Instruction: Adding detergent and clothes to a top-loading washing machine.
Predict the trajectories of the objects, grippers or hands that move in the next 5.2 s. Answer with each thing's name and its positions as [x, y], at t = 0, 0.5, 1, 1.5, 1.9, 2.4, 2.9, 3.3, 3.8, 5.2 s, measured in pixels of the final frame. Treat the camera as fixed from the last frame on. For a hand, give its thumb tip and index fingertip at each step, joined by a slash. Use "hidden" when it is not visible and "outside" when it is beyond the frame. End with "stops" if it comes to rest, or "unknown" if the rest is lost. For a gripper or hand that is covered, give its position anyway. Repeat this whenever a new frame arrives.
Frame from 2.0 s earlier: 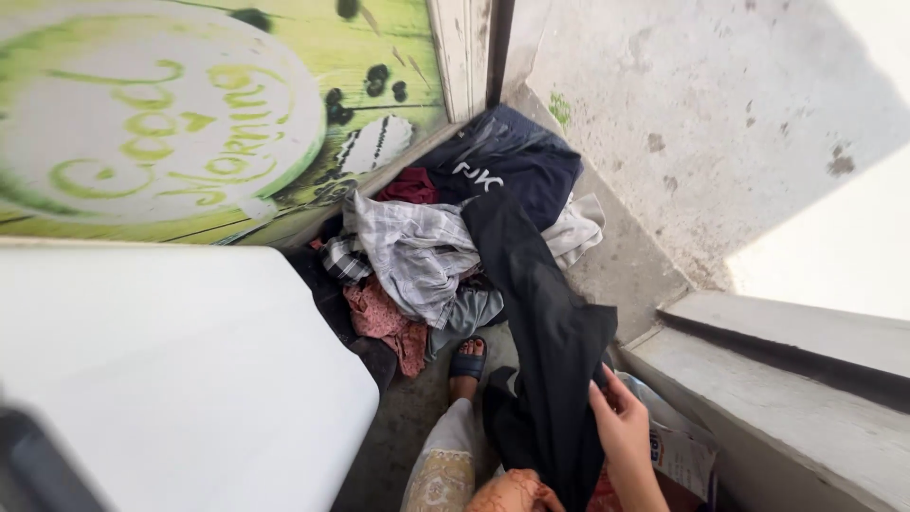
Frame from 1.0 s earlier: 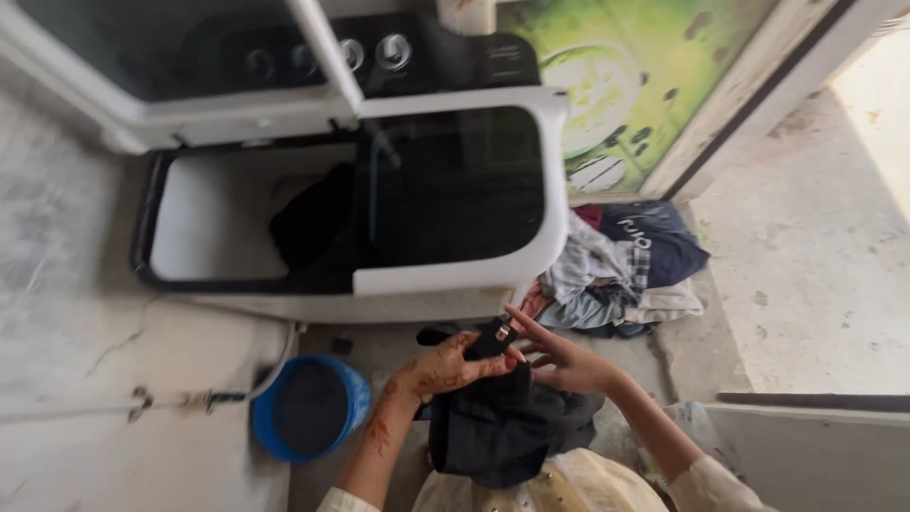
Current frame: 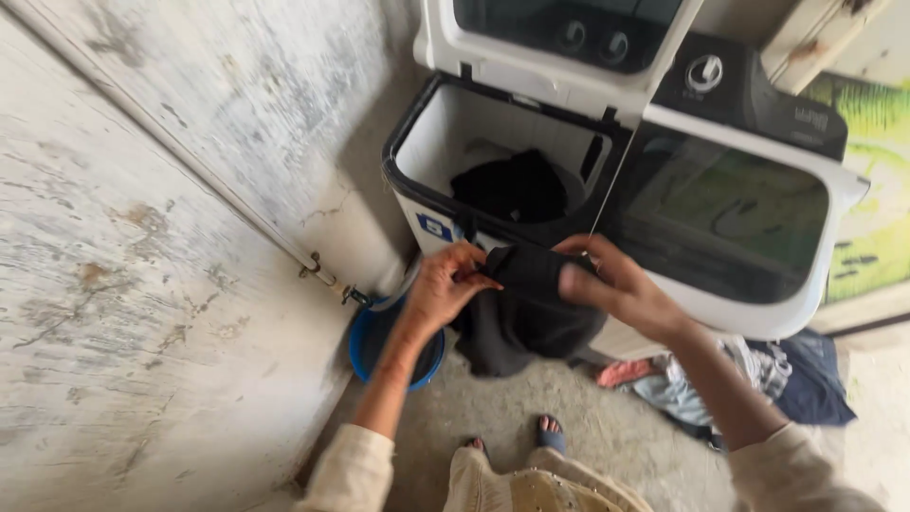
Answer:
black trousers: [526, 310] [482, 332] [474, 307] [503, 191] [527, 198] [481, 229] [489, 181] [484, 52] [507, 184] [507, 184]
left hand: [495, 277]/[493, 260] [429, 308]/[400, 227] [397, 349]/[376, 322] [415, 117]/[374, 40] [496, 153]/[512, 71] [464, 271]/[413, 238] [433, 91]/[417, 72] outside [550, 188]/[548, 180] [877, 404]/[879, 375]
right hand: [568, 278]/[568, 259] [579, 282]/[576, 235] [576, 329]/[562, 293] [654, 36]/[630, 0] [575, 164]/[577, 137] [573, 253]/[537, 232] [564, 75]/[553, 71] outside [567, 163]/[569, 150] outside

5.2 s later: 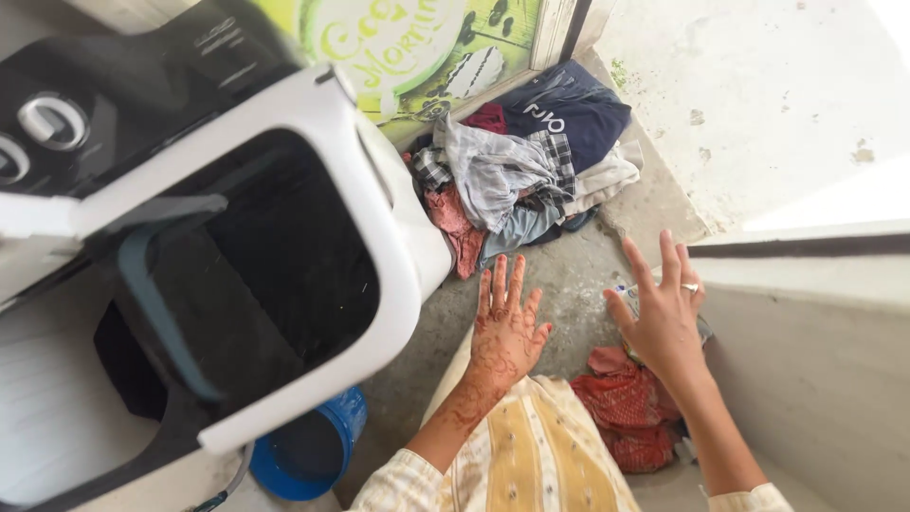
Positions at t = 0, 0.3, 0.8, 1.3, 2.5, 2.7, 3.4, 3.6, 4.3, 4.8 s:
black and white plaid shirt: [498, 168] [498, 168] [498, 168] [516, 208] [430, 275] [423, 298] outside outside [255, 474] outside
left hand: [550, 326]/[537, 286] [581, 263]/[567, 243] [597, 232]/[591, 222] [585, 207]/[586, 199] [294, 470]/[280, 451] outside outside outside outside outside
right hand: [606, 297]/[627, 245] [632, 270]/[651, 227] [637, 300]/[644, 282] [628, 314]/[630, 304] [394, 329]/[381, 286] outside/[325, 480] outside outside outside outside

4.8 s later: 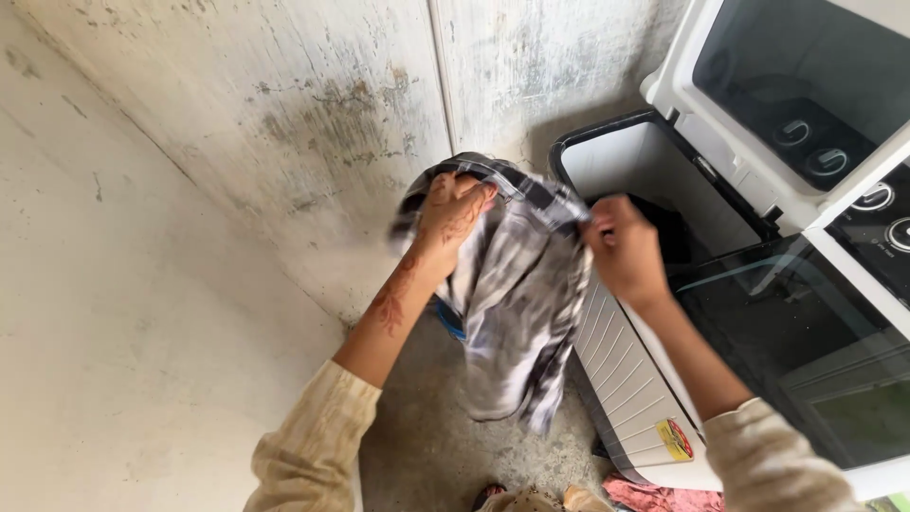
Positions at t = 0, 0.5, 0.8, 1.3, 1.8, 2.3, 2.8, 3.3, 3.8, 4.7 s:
black and white plaid shirt: [512, 277] [499, 263] [471, 237] [530, 314] [526, 313] [536, 328] [547, 330] [558, 336] [542, 355] [506, 364]
left hand: [491, 186]/[474, 181] [475, 239]/[476, 239] [421, 218]/[442, 212] [441, 203]/[499, 247] [448, 220]/[528, 225] [515, 291]/[532, 268] [489, 246]/[565, 266] [514, 260]/[533, 261] [470, 291]/[529, 290] [470, 319]/[508, 300]
right hand: [584, 222]/[596, 211] [576, 187]/[565, 178] [506, 310]/[517, 286] [573, 316]/[542, 286] [537, 375]/[533, 343] [527, 419]/[541, 390] [542, 395]/[558, 386] [574, 388]/[572, 355] [578, 388]/[574, 373] [607, 317]/[601, 269]

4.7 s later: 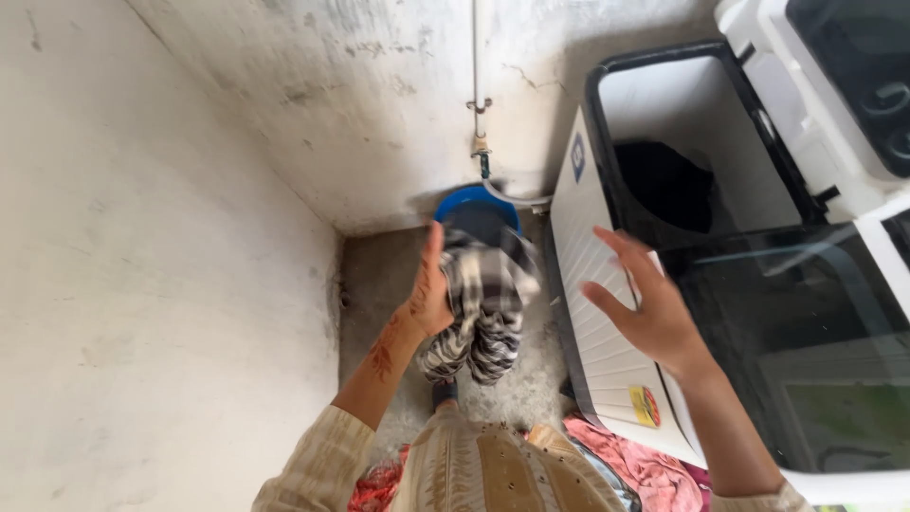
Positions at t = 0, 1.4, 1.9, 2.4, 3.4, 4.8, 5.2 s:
black and white plaid shirt: [481, 302] [360, 223] [399, 182] [433, 178] outside [704, 127] [675, 165]
left hand: [448, 249]/[494, 237] [360, 160]/[351, 153] [344, 125]/[347, 143] [387, 137]/[380, 116] [766, 53]/outside [692, 123]/[720, 101] [662, 200]/[679, 192]
right hand: [594, 276]/[602, 223] [526, 203]/[527, 183] [466, 159]/[457, 146] [483, 125]/[487, 107] outside [716, 164]/[714, 126] [705, 198]/[724, 202]

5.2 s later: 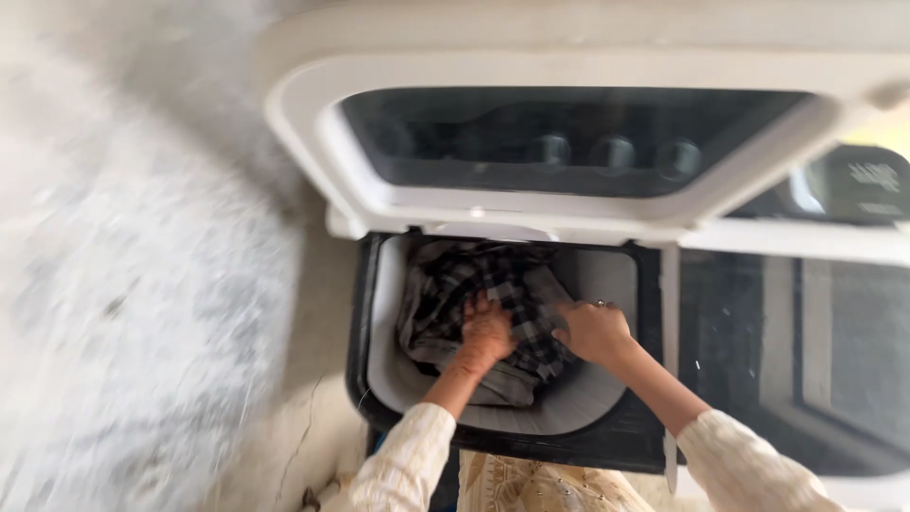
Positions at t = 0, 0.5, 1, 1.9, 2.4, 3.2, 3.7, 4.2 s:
black and white plaid shirt: [486, 320] [476, 302] stops
pink patterned garment: [617, 288] [617, 288] [617, 288] [617, 288] [770, 377] outside outside outside
left hand: [517, 339]/[507, 308] [815, 403]/[826, 376] outside [832, 447]/[820, 433] [829, 411]/[820, 406] outside outside outside
right hand: [556, 332]/[558, 301] [842, 404]/[874, 367] outside outside outside outside outside outside

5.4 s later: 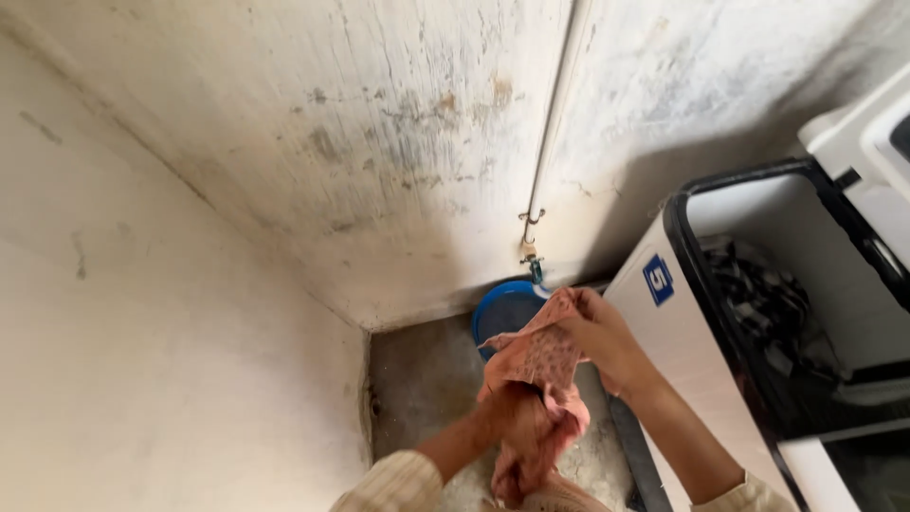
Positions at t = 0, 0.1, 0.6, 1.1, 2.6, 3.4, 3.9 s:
pink patterned garment: [537, 381] [530, 347] [544, 298] [582, 268] [856, 289] [777, 314] [803, 275]
left hand: [576, 406]/[570, 375] [573, 393]/[567, 363] [532, 400]/[535, 373] [572, 285]/[572, 278] [826, 237]/[900, 178] [764, 260]/[766, 230] [775, 239]/[760, 234]
right hand: [559, 312]/[555, 301] [551, 295]/[546, 281] [585, 249]/[583, 238] [615, 247]/[626, 220] [909, 292]/outside [888, 370]/[886, 354] [802, 358]/[856, 319]

